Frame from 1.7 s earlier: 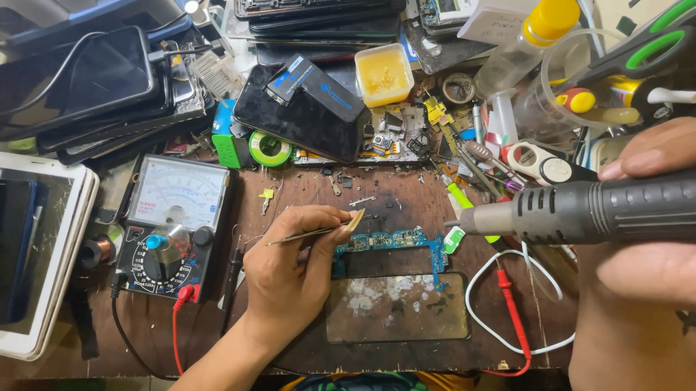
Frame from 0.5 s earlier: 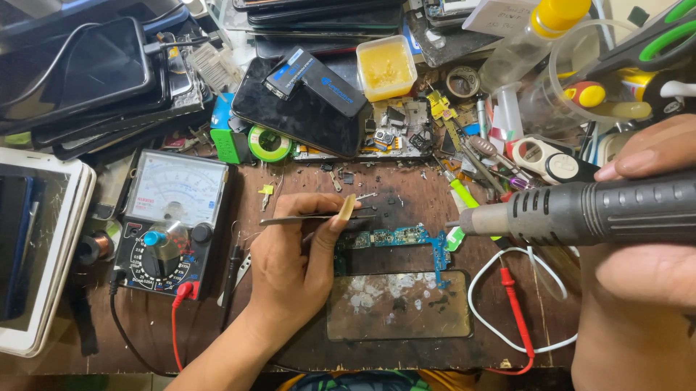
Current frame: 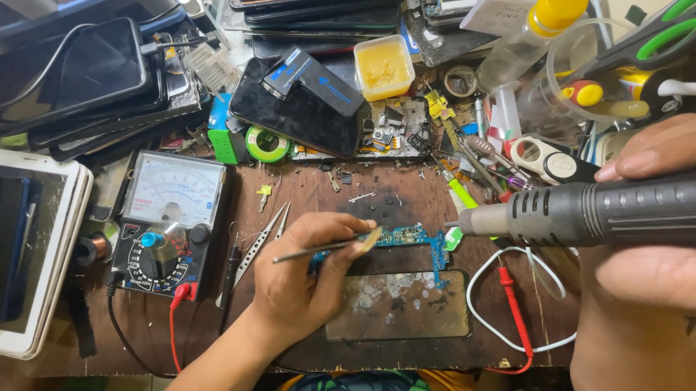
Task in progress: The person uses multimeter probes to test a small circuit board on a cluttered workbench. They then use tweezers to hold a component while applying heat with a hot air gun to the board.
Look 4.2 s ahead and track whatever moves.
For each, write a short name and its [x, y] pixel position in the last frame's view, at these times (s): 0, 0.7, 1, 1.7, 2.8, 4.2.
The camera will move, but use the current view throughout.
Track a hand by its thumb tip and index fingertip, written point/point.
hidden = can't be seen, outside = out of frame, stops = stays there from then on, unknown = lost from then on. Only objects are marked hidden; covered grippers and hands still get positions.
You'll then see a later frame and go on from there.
thin metal tweezers: [322, 249] [361, 263] [360, 262] [360, 265] stops
left hand: [352, 245]/[346, 238] [387, 266]/[383, 253] [385, 262]/[381, 248] [386, 267]/[380, 252] stops

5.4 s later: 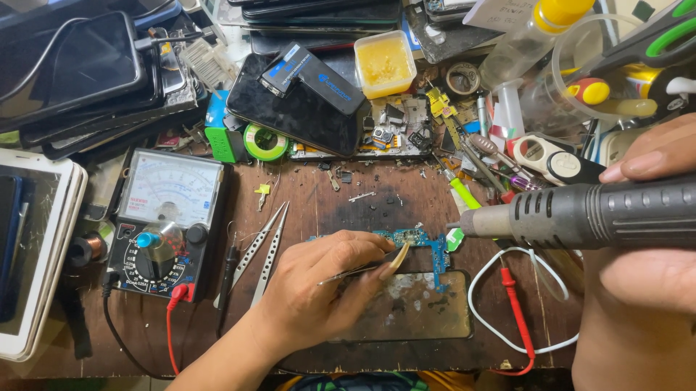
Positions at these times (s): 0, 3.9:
thin metal tweezers: [359, 270] [300, 220]
left hand: [389, 268]/[382, 256] [326, 215]/[320, 206]

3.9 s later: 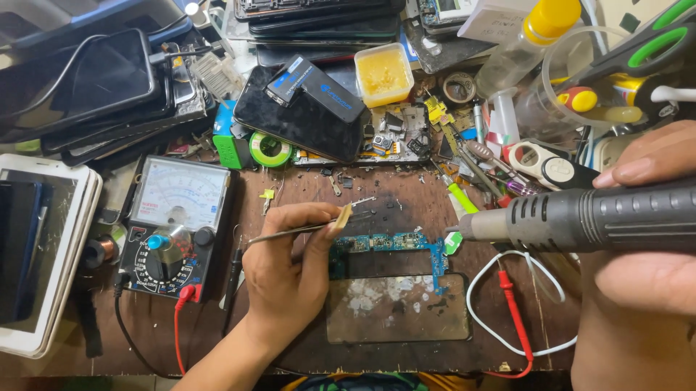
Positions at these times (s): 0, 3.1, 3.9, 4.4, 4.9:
thin metal tweezers: [304, 229] [315, 218] [335, 267] [355, 278] [357, 276]
black hot air gun: [587, 219] hidden [581, 231] [572, 240] [560, 237]
left hand: [329, 224]/[323, 216] [337, 217]/[336, 212] [364, 259]/[360, 252] [382, 273]/[377, 266] [384, 270]/[378, 263]

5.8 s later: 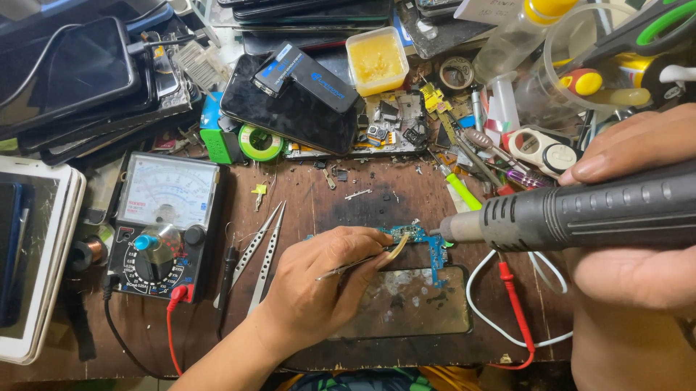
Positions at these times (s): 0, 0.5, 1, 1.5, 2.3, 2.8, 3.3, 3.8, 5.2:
black hot air gun: [574, 216] [572, 216] [570, 218] [565, 220] [532, 216] [530, 217] [533, 219] [553, 213] [556, 212]
right hand: [609, 240]/[593, 174] [574, 257]/[592, 171] [574, 245]/[582, 172] [653, 235]/[569, 183] [625, 241]/[523, 190] [623, 242]/[520, 195] [623, 248]/[520, 198] [624, 241]/[522, 209] [625, 244]/[527, 203]

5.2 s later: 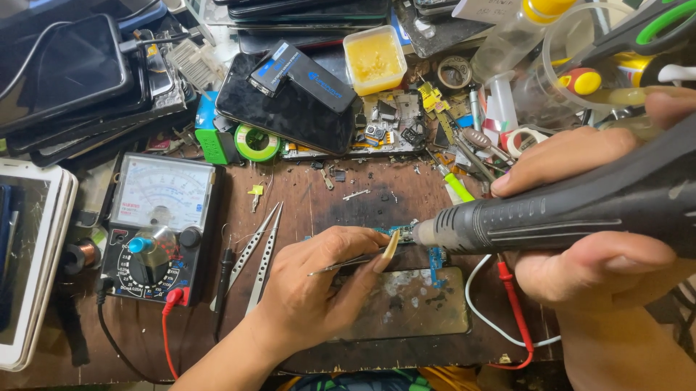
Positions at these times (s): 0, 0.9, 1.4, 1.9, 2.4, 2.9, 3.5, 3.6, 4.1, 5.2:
right hand: [633, 246]/[529, 203] [643, 239]/[545, 207] [625, 259]/[524, 196] [631, 257]/[549, 181] [615, 255]/[516, 205] [609, 250]/[515, 212] [617, 261]/[506, 204] [613, 253]/[516, 206] [617, 230]/[518, 213] [629, 255]/[513, 203]

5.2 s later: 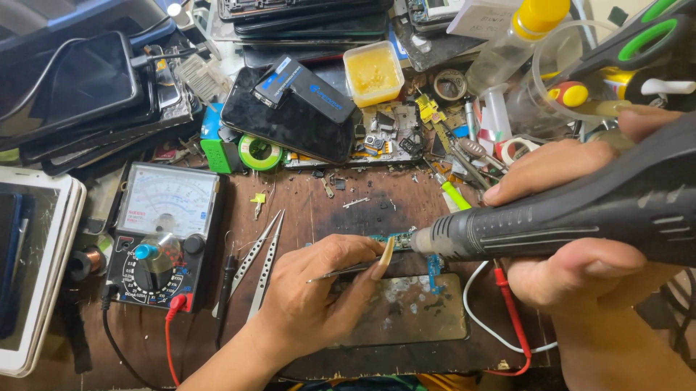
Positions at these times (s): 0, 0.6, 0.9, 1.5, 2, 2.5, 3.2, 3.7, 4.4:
black hot air gun: [559, 218] [565, 245] [558, 248] [552, 248] stops
right hand: [610, 254]/[506, 208] [628, 309]/[526, 214] [624, 318]/[533, 216] [620, 317]/[547, 197] [625, 325]/[561, 196] [629, 328]/[558, 194] [627, 323]/[557, 198] [622, 319]/[531, 218] [629, 320]/[533, 212]

